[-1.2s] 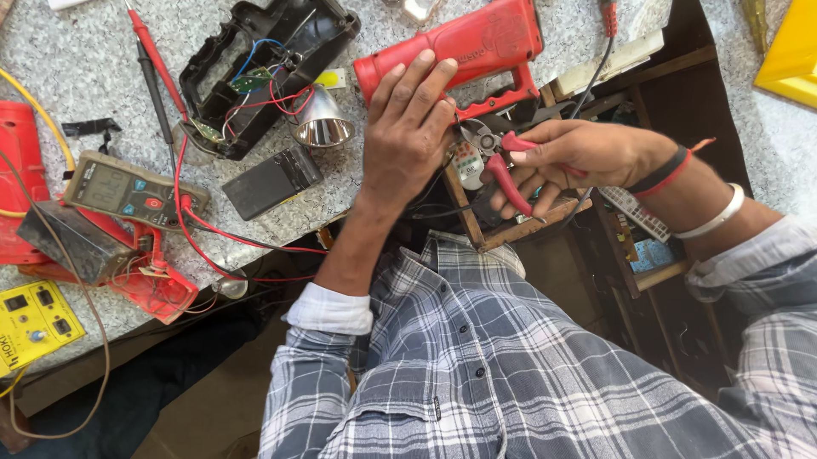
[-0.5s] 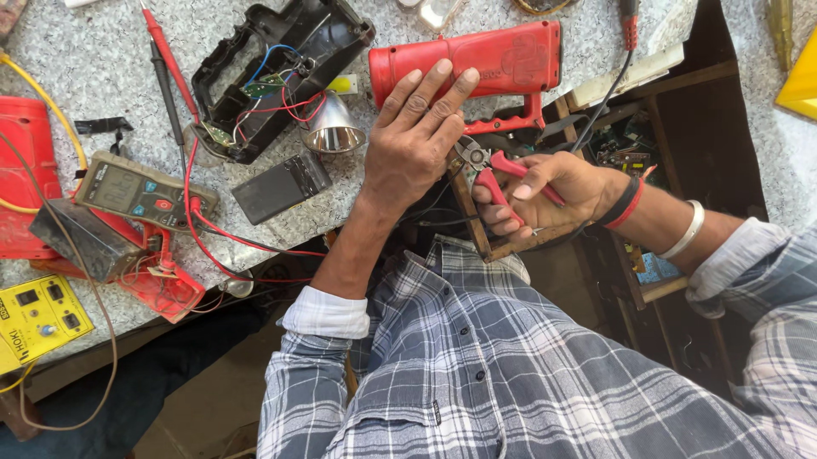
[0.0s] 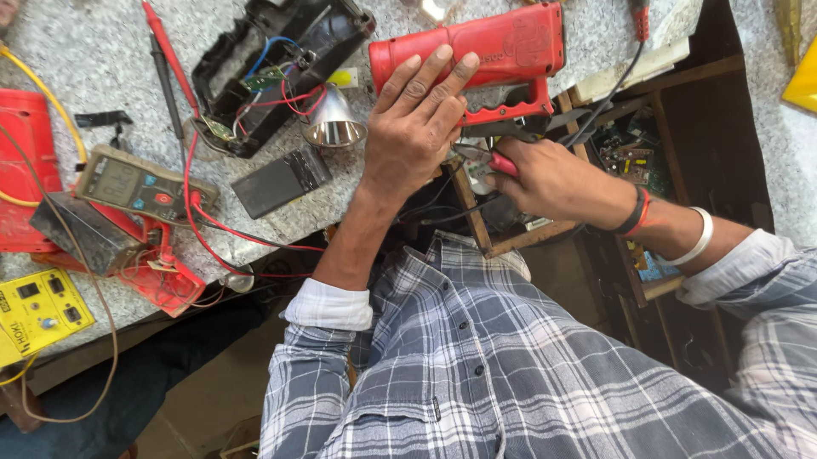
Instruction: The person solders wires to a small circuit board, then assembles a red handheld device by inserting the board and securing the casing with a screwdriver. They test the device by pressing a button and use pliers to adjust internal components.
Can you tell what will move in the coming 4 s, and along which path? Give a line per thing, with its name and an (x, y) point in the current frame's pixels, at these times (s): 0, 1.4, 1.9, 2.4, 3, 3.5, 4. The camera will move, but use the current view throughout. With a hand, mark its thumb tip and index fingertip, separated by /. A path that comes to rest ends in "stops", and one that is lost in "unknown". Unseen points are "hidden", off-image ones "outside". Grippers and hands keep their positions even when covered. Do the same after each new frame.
red flashlight casing: (470, 56) (474, 60) (476, 59) (474, 55) (484, 22) (479, 53) (480, 56)
red-handled cutting pliers: (494, 162) (533, 168) (575, 103) (504, 126) (537, 89) (645, 91) (614, 99)
left hand: (459, 108)/(454, 109) (470, 145)/(457, 145) (457, 149)/(455, 146) (465, 147)/(460, 144) (469, 156)/(463, 152) (519, 148)/(509, 129) (530, 95)/(529, 92)
right hand: (489, 183)/(505, 169) (539, 183)/(519, 190) (539, 113)/(564, 90) (505, 119)/(519, 105) (529, 96)/(540, 73) (613, 99)/(621, 85) (641, 103)/(632, 80)

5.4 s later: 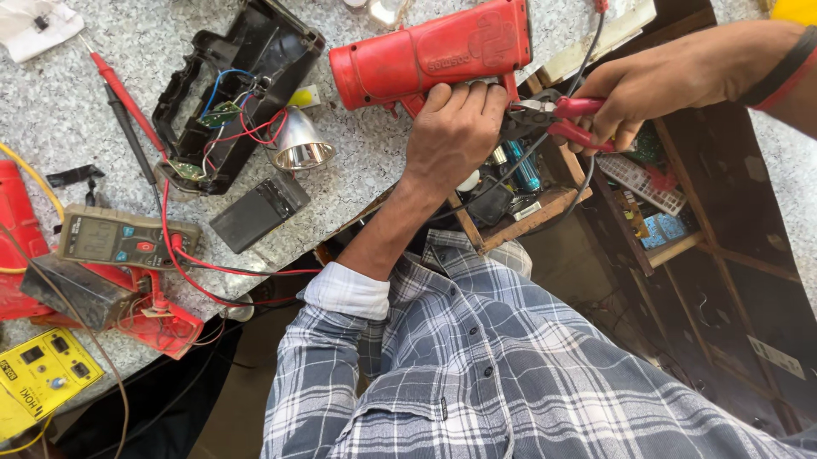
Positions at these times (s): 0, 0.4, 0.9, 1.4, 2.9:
red flashlight casing: (433, 56) (433, 56) (433, 53) (436, 50) (469, 54)
red-handled cutting pliers: (559, 115) (562, 111) (552, 118) (552, 120) (557, 165)
left hand: (493, 99)/(488, 98) (491, 96)/(487, 99) (494, 97)/(487, 100) (484, 103)/(485, 103) (492, 115)/(482, 67)
right hand: (582, 142)/(582, 137) (593, 138)/(597, 132) (556, 163)/(577, 146) (556, 130)/(558, 110) outside

